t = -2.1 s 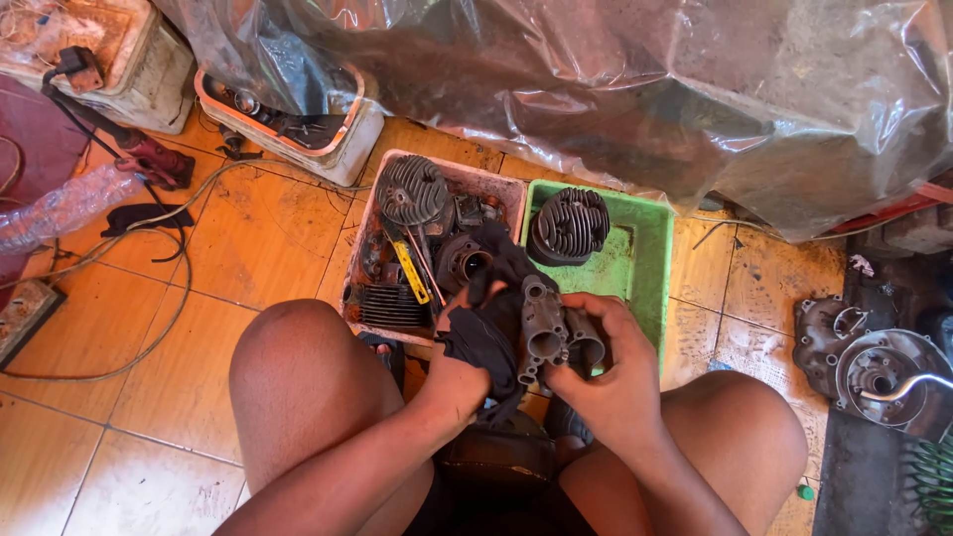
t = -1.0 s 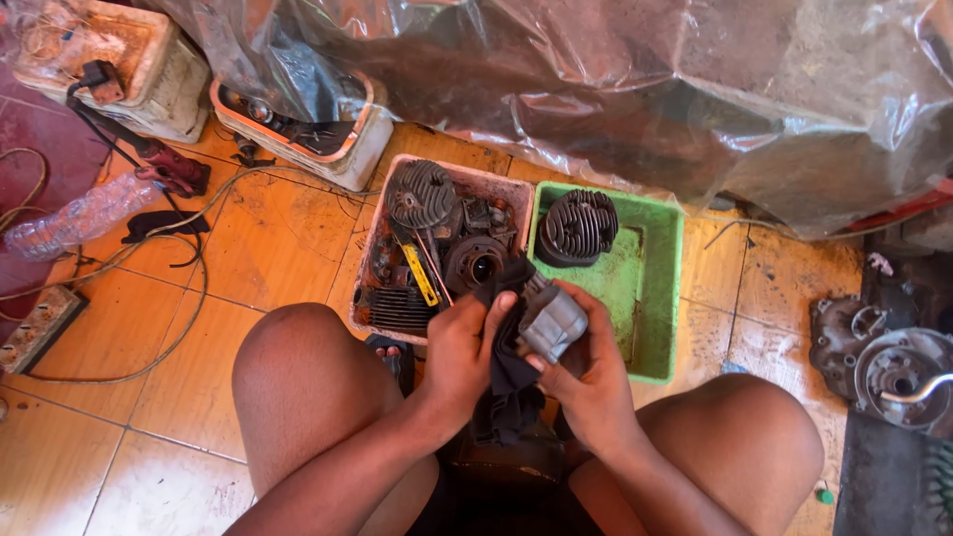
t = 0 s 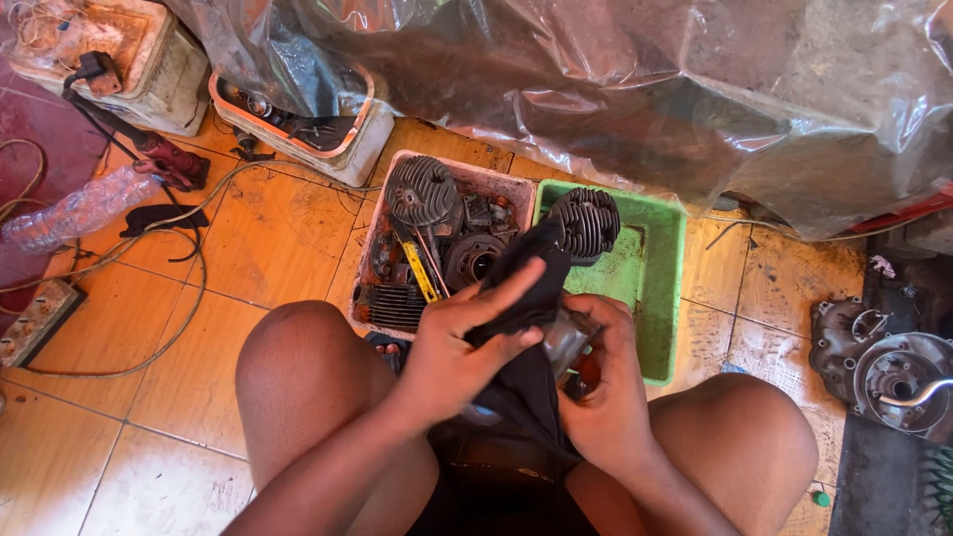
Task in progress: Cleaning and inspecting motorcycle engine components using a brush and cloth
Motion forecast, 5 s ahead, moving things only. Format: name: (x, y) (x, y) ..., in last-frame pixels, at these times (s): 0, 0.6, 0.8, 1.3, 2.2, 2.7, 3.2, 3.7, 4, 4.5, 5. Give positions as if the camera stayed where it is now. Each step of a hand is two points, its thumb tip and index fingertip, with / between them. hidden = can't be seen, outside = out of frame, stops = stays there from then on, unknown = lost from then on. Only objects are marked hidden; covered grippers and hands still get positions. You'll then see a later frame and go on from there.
grey cast metal engine part with bores: (570, 347) (566, 377) (548, 374) (558, 361) (545, 373) (661, 277) (542, 382) (507, 399) (515, 397) (551, 400) (547, 425)
black cloth rag: (521, 320) (529, 377) (496, 379) (481, 385) (486, 385) (420, 406) (413, 381) (450, 400) (459, 404) (481, 407) (497, 419)
left hand: (539, 335)/(536, 268) (508, 404)/(549, 297) (489, 379)/(525, 268) (495, 384)/(495, 260) (450, 404)/(497, 291) (417, 377)/(452, 292) (375, 398)/(415, 336) (443, 390)/(484, 380) (418, 406)/(468, 357) (456, 383)/(494, 381) (483, 409)/(521, 416)
right hand: (532, 365)/(572, 303) (541, 416)/(551, 303) (498, 395)/(548, 300) (526, 385)/(552, 322) (500, 397)/(525, 316) (623, 305)/(684, 261) (562, 427)/(513, 335) (503, 437)/(472, 363) (511, 438)/(489, 381) (528, 423)/(518, 392) (531, 455)/(518, 401)

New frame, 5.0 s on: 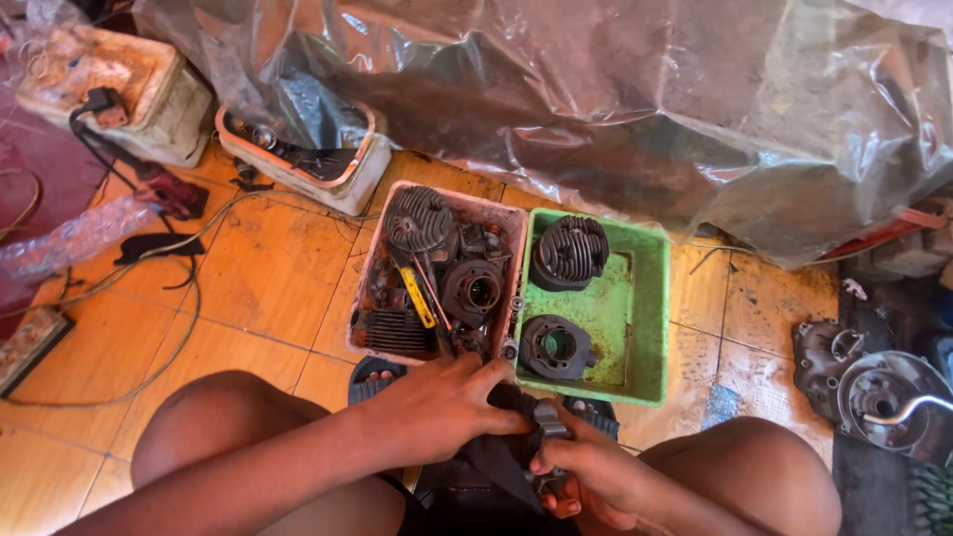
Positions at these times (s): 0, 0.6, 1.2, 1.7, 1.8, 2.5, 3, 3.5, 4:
grey cast metal engine part with bores: (549, 439) (553, 372) (540, 387) (538, 410) (539, 403) (544, 406) (546, 402) (550, 389) (546, 394)
black cloth rag: (502, 432) (483, 350) (518, 314) (519, 339) (522, 336) (503, 360) (496, 364) (496, 379) (481, 379)
left hand: (488, 421)/(526, 429) (449, 376)/(487, 314) (494, 361)/(533, 346) (501, 380)/(537, 370) (503, 375)/(536, 363) (477, 383)/(538, 342) (489, 389)/(519, 367) (478, 397)/(524, 353) (475, 409)/(505, 362)
right hand: (536, 468)/(520, 417) (559, 389)/(550, 370) (545, 381)/(524, 392) (549, 425)/(544, 393) (547, 418)/(546, 392) (550, 419)/(527, 383) (549, 422)/(533, 386) (553, 409)/(538, 376) (549, 415)/(540, 384)

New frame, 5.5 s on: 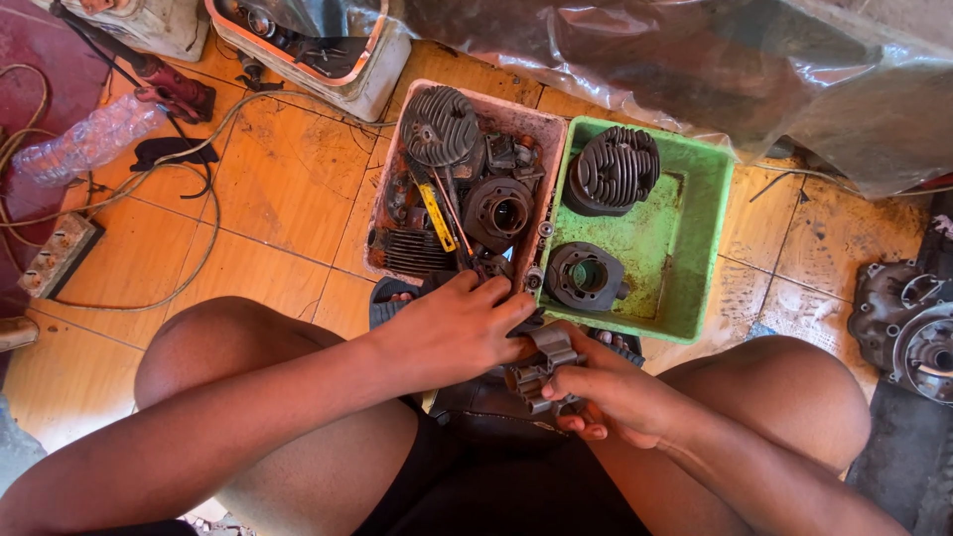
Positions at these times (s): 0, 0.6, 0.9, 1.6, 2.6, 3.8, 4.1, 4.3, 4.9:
grey cast metal engine part with bores: (543, 369) (554, 343) (558, 350) (550, 359) (558, 294) (578, 327) (583, 305) (602, 302) (589, 348)
black cloth rag: (476, 305) (494, 316) (499, 323) (455, 283) (486, 375) (548, 324) (527, 370) (530, 375) (567, 347)
left hand: (505, 346)/(510, 340) (487, 340)/(531, 319) (523, 367)/(537, 325) (512, 336)/(504, 340) (517, 349)/(533, 329) (513, 362)/(568, 301) (507, 401)/(575, 352) (483, 388)/(554, 346) (521, 356)/(572, 314)
right hand: (547, 392)/(534, 354) (557, 360)/(543, 324) (553, 366)/(536, 331) (548, 376)/(538, 341) (554, 324)/(549, 264) (558, 354)/(570, 275) (575, 342)/(588, 270) (598, 339)/(608, 264) (571, 367)/(574, 292)

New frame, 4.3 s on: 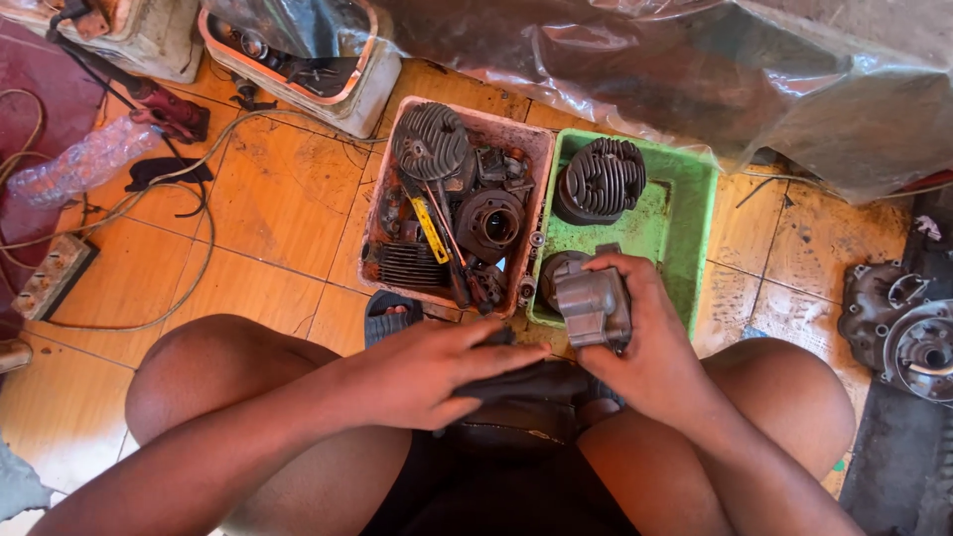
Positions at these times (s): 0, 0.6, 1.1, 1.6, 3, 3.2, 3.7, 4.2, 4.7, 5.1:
grey cast metal engine part with bores: (590, 307) (579, 353) (558, 347) (555, 350) (581, 327) (586, 323) (600, 287) (613, 287) (623, 292) (653, 272)
black cloth rag: (521, 381) (556, 352) (524, 324) (534, 352) (538, 322) (555, 337) (523, 318) (530, 285) (584, 275) (605, 258)
left hand: (476, 397)/(543, 352) (513, 363)/(559, 318) (496, 343)/(541, 330) (512, 392)/(551, 369) (533, 338)/(586, 315) (542, 355)/(589, 335) (524, 328)/(547, 278) (523, 317)/(513, 232) (568, 318)/(609, 304) (648, 344)/(665, 321)
right hand: (587, 344)/(593, 269) (563, 372)/(562, 298) (560, 384)/(549, 303) (562, 383)/(558, 316) (569, 361)/(561, 291) (576, 368)/(572, 286) (651, 276)/(602, 251) (627, 279)/(620, 247) (625, 261)/(622, 266) (667, 240)/(633, 251)

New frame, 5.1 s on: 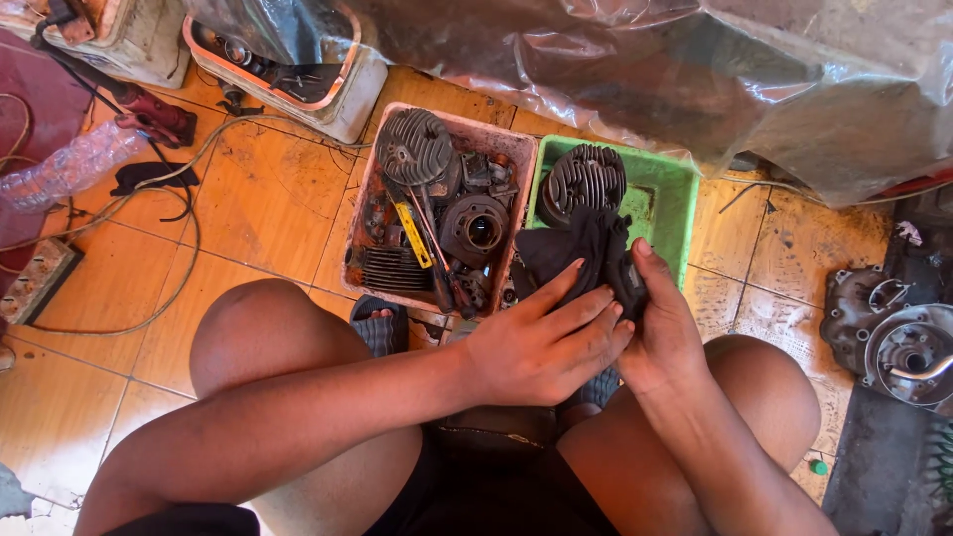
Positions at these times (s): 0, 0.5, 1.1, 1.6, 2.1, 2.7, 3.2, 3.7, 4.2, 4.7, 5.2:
grey cast metal engine part with bores: (627, 278) (648, 266) (679, 248) (648, 268) (649, 285) (665, 300) (655, 313) (630, 307) (591, 317) (561, 304) (587, 325)
black cloth rag: (573, 264) (603, 266) (553, 336) (543, 266) (581, 278) (559, 270) (563, 272) (565, 289) (532, 315) (504, 304) (532, 308)
left hand: (612, 349)/(630, 326) (615, 346)/(635, 340) (536, 303)/(542, 289) (514, 270)/(545, 256) (590, 316)/(576, 266) (555, 265)/(553, 253) (543, 261)/(567, 251) (567, 273)/(582, 238) (547, 299)/(562, 267) (519, 285)/(506, 256) (546, 274)/(555, 255)
right hand: (640, 247)/(607, 257) (673, 229)/(613, 233) (747, 245)/(690, 192) (712, 253)/(650, 220) (694, 297)/(660, 207) (737, 306)/(667, 221) (718, 326)/(654, 232) (662, 322)/(618, 207) (598, 332)/(570, 215) (574, 282)/(562, 272) (622, 283)/(575, 280)

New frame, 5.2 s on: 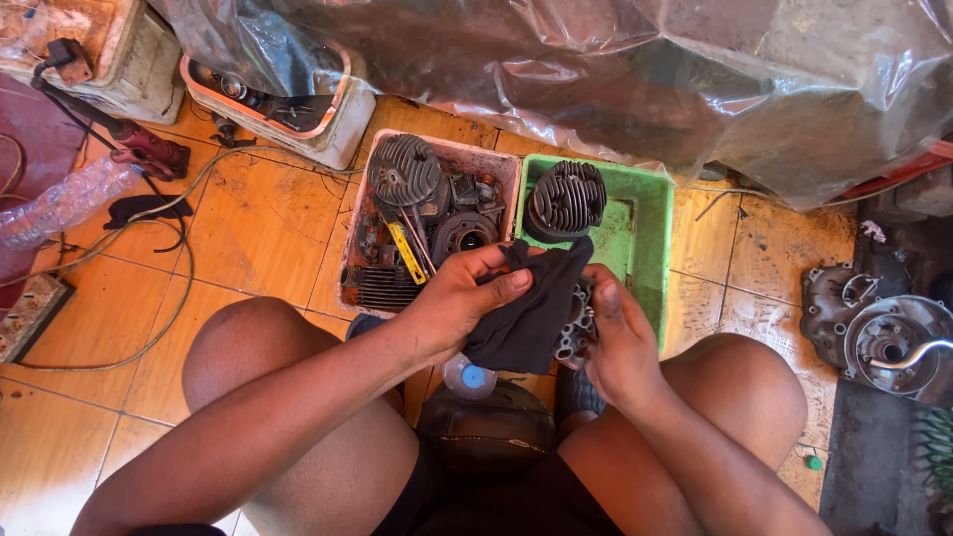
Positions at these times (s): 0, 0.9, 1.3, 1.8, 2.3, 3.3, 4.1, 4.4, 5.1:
grey cast metal engine part with bores: (578, 323) (578, 304) (563, 300) (570, 298) (586, 282) (559, 290) (545, 367) (535, 351) (544, 335)
black cloth rag: (526, 308) (512, 310) (504, 290) (505, 265) (532, 273) (488, 284) (505, 305) (491, 295) (503, 317)
left hand: (536, 274)/(544, 258) (518, 282)/(528, 257) (536, 290)/(542, 267) (504, 293)/(530, 266) (534, 334)/(549, 298) (491, 257)/(515, 241) (496, 364)/(510, 358) (492, 326)/(511, 315) (512, 325)/(509, 301)
right hand: (607, 281)/(563, 282) (633, 261)/(572, 278) (616, 246)/(560, 267) (622, 253)/(571, 273) (644, 250)/(588, 266) (596, 262)/(584, 283) (550, 331)/(534, 329) (555, 321)/(540, 320) (550, 313)/(543, 303)

